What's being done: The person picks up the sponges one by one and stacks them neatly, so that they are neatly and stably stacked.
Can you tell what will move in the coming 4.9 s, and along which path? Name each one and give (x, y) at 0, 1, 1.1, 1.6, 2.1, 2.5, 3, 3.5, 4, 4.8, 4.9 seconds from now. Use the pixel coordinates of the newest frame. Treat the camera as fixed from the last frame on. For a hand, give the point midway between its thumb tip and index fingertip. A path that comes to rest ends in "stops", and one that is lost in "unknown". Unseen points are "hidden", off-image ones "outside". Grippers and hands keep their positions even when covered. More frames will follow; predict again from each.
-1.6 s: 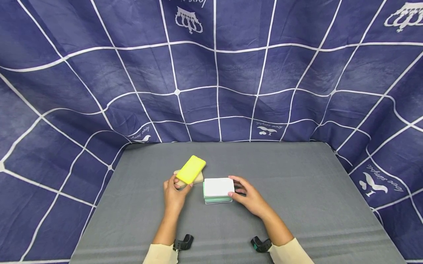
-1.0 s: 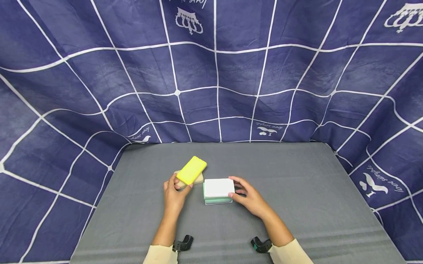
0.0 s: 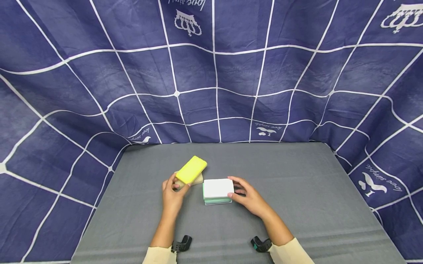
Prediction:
bright yellow sponge: (191, 170) (203, 170) (205, 172) (216, 180) (218, 183) stops
left hand: (179, 181) (186, 178) (188, 179) (198, 184) (201, 186) (200, 186) (202, 184) (203, 186) (196, 181) (178, 177) (177, 177)

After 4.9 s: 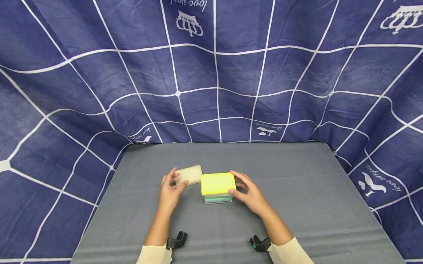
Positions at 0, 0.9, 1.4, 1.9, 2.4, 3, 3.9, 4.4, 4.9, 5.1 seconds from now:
cream sponge: (189, 175) (188, 175) (188, 175) (188, 176) (189, 175) (188, 176) (187, 171) (188, 167) (195, 167) (198, 168)

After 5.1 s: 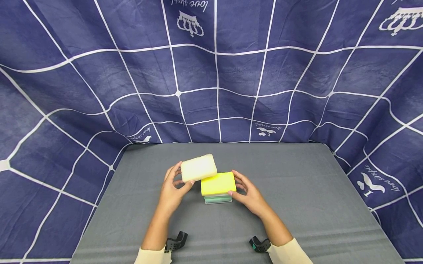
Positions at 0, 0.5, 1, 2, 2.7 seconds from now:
cream sponge: (199, 168) (209, 172) (218, 178) stops
left hand: (184, 173) (195, 177) (204, 181) stops

